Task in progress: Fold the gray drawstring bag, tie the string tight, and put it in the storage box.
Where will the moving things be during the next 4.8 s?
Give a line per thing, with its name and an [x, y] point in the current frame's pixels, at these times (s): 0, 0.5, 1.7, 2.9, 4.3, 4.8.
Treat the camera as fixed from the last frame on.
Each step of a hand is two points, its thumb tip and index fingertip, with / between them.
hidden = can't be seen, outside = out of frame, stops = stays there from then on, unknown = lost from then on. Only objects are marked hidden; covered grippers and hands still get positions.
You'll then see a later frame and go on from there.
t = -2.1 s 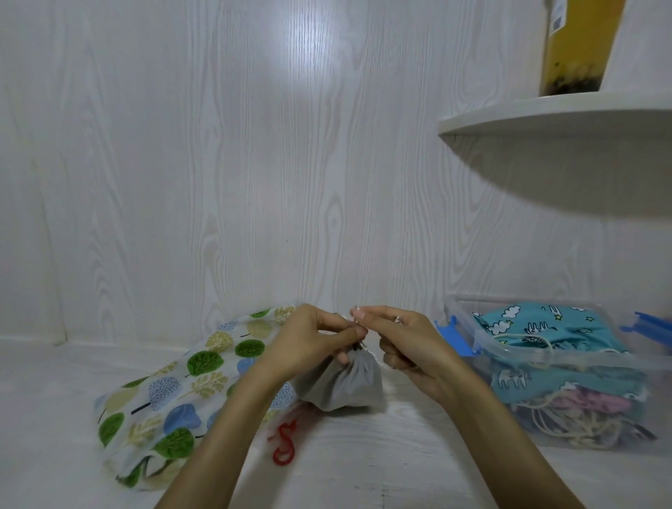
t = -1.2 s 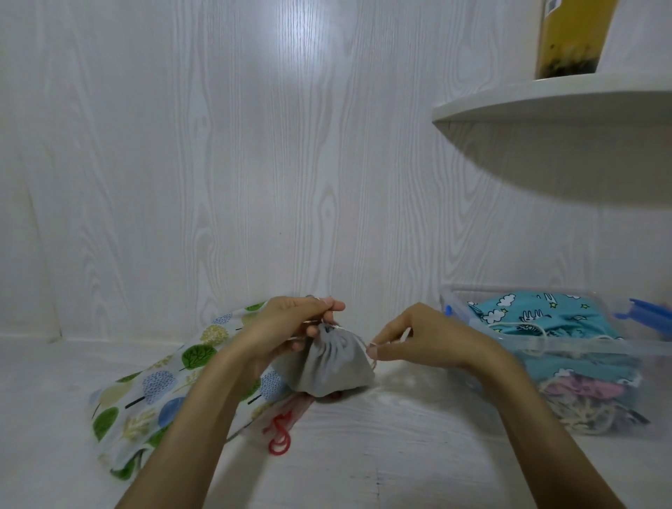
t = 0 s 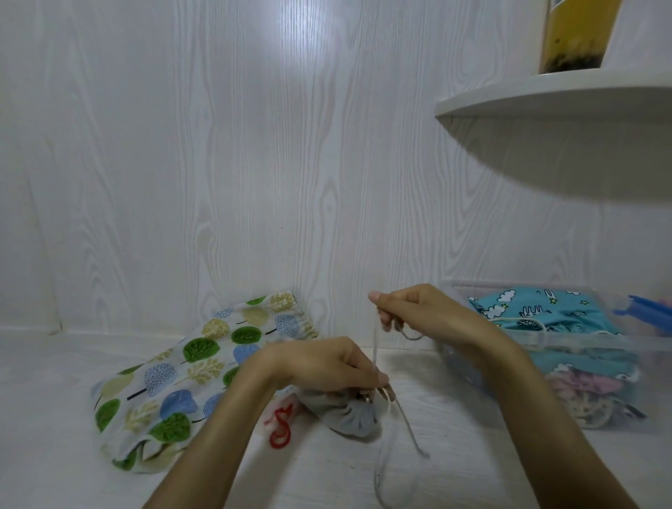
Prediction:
gray drawstring bag: [344, 411] [334, 370] [334, 362] [341, 347] [346, 417] [359, 413]
left hand: [392, 377]/[377, 403] [354, 313]/[355, 341] [347, 330]/[331, 303] [339, 298]/[337, 302] [319, 395]/[327, 382] [315, 380]/[320, 372]
right hand: [365, 290]/[370, 324] [358, 337]/[359, 349] [350, 326]/[345, 328] [371, 285]/[368, 290] [347, 410]/[340, 370] [378, 398]/[367, 370]

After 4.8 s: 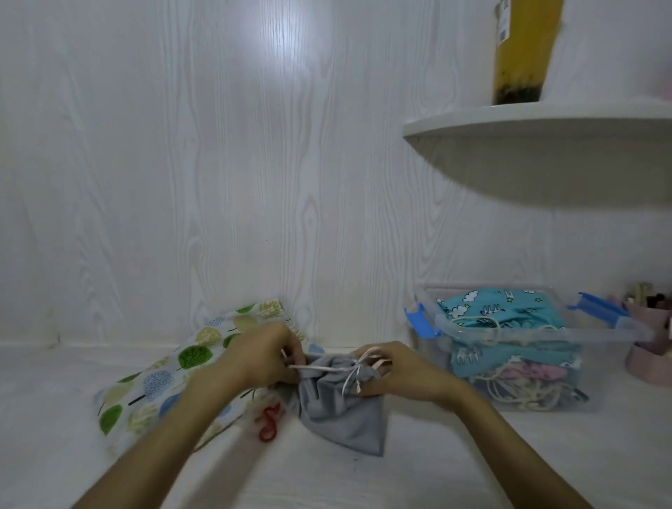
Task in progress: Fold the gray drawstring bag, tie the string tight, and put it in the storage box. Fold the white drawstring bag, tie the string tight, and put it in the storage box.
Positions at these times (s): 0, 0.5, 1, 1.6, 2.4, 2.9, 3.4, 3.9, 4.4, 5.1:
gray drawstring bag: [338, 406] [492, 256] [492, 310] stops
white bag with red drawstring: [269, 411] [269, 411] [269, 411] [269, 411] [269, 411] [269, 411] [297, 429] [298, 447] [290, 464] [285, 465]
leaf-patterned drawstring bag: [184, 373] [184, 373] [184, 373] [184, 373] [184, 373] [186, 381] [189, 383] [175, 401] stops
left hand: [300, 379]/[304, 372] [455, 248]/[454, 248] [470, 316]/[468, 321] [413, 295]/[428, 290] [240, 405]/[244, 387] [252, 374]/[245, 377] [269, 377]/[271, 344] [306, 478]/[282, 479] [151, 479]/[145, 485] [280, 459]/[261, 470]
right hand: [355, 392]/[345, 368] [531, 247]/[502, 231] [509, 302]/[489, 305] [529, 285]/[510, 264] [308, 413]/[282, 402] [380, 402]/[351, 389] [358, 444]/[349, 433] [379, 443]/[378, 433] [442, 440]/[452, 451] [329, 466]/[345, 463]

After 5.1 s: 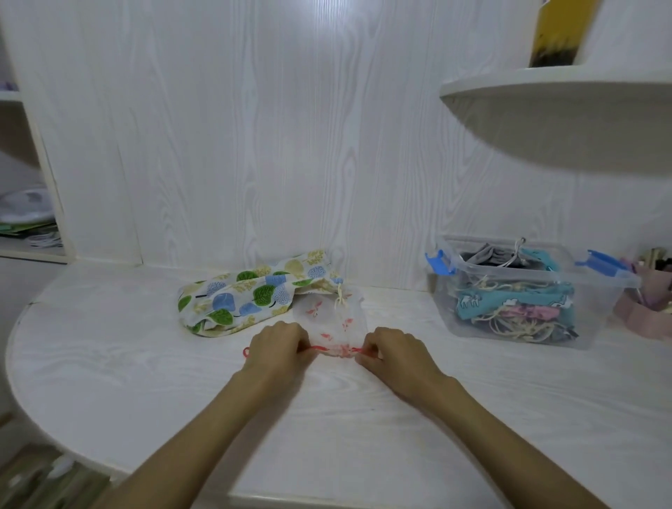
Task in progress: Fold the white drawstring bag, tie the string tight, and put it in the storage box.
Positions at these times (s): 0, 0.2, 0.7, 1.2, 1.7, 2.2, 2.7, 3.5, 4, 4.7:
white bag with red drawstring: [332, 323] [332, 317] [325, 317] [320, 318] [320, 284] [339, 243] [340, 244] [355, 232] [348, 241] [345, 231]
left hand: [320, 343]/[305, 351] [309, 336]/[288, 351] [286, 341]/[286, 318] [307, 323]/[315, 343] [314, 289]/[317, 308] [312, 212]/[326, 209] [346, 229]/[356, 237] [374, 242]/[385, 257] [362, 236]/[374, 248] [358, 239]/[363, 241]
right hand: [356, 351]/[367, 353] [363, 341]/[364, 352] [351, 349]/[357, 357] [336, 337]/[339, 352] [335, 301]/[332, 315] [363, 235]/[358, 250] [366, 264]/[373, 279] [385, 212]/[376, 222] [392, 221]/[383, 229] [370, 240]/[366, 250]

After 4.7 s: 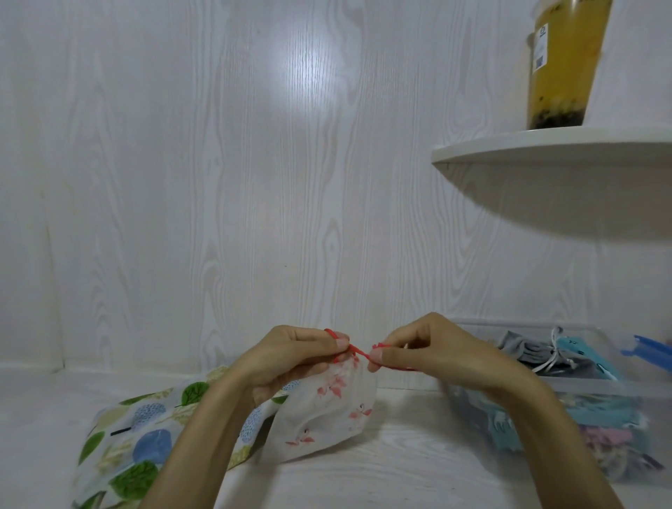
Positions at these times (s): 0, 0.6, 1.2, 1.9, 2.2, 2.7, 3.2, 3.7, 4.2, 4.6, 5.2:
white bag with red drawstring: [323, 409] [335, 410] [340, 408] [337, 403] [339, 406] [339, 392] [353, 400] [344, 426] [364, 458] [378, 425] [377, 420]
left hand: [348, 345]/[354, 345] [343, 353]/[351, 345] [356, 333]/[353, 324] [344, 328]/[345, 318] [355, 334]/[355, 323] [327, 302]/[338, 308] [312, 309]/[328, 312] [349, 325]/[365, 341] [402, 371]/[420, 404] [371, 323]/[394, 351] [361, 316]/[385, 317]
right hand: [365, 353]/[360, 367] [347, 357]/[343, 359] [354, 334]/[348, 347] [424, 354]/[414, 331] [363, 337]/[347, 332] [372, 326]/[368, 330] [378, 338]/[373, 340] [376, 366]/[375, 378] [360, 318]/[345, 330] [383, 365]/[358, 363] [401, 324]/[398, 313]

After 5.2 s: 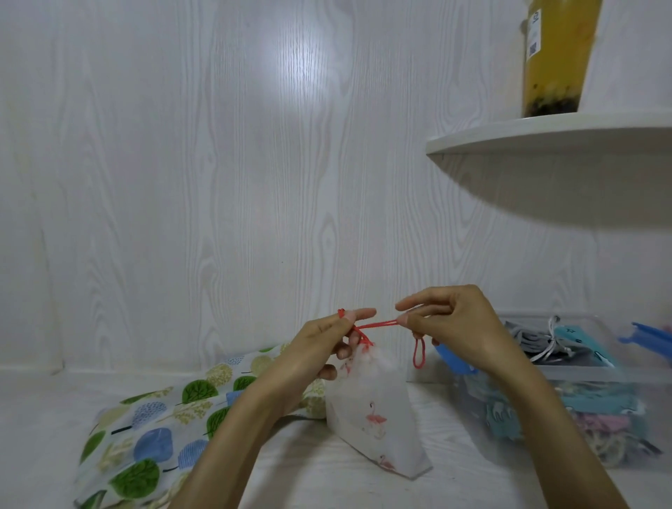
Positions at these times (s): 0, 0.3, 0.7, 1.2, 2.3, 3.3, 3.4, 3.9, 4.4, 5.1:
white bag with red drawstring: [375, 412] [373, 415] [374, 419] [362, 418] [349, 420] [349, 399] [345, 410] [359, 407] [411, 371] [575, 334]
left hand: [357, 309]/[381, 310] [357, 310]/[379, 311] [370, 324]/[378, 342] [366, 340]/[370, 330] [357, 321]/[351, 315] [328, 300]/[327, 303] [335, 316]/[332, 321] [353, 368]/[343, 332] [431, 380]/[391, 325] [536, 342]/[520, 333]
right hand: [398, 317]/[394, 306] [373, 324]/[369, 324] [374, 314]/[376, 336] [376, 324]/[368, 333] [355, 324]/[347, 336] [371, 336]/[374, 351] [376, 352]/[384, 368] [362, 316]/[360, 326] [455, 243]/[446, 252] outside/[650, 318]

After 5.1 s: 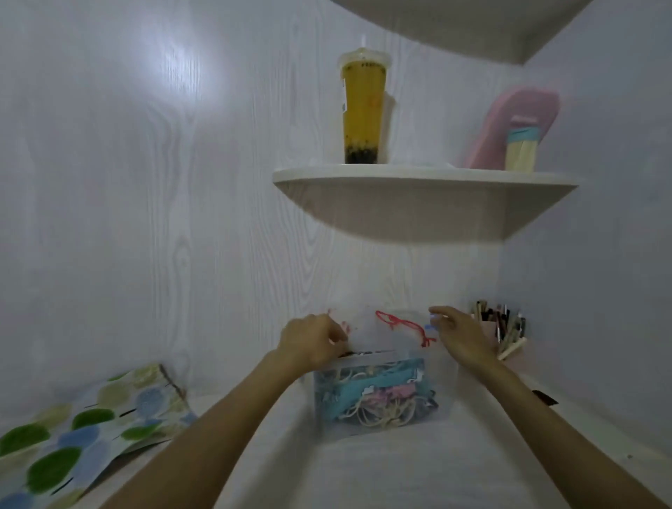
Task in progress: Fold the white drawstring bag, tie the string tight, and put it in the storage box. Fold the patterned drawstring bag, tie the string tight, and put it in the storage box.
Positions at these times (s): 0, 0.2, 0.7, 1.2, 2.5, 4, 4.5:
white bag with red drawstring: [378, 329] [362, 327] [352, 335] [359, 341] stops
leaf-patterned drawstring bag: [89, 432] [89, 432] [89, 432] [18, 464] [103, 488] outside outside
left hand: [348, 339]/[344, 332] [346, 329]/[348, 323] [334, 342]/[333, 349] [94, 433]/[98, 415] [55, 487]/[77, 450] outside outside
right hand: [438, 316]/[429, 311] [387, 325]/[376, 311] [380, 336]/[376, 327] [237, 369]/[226, 364] [193, 459]/[184, 465] outside outside

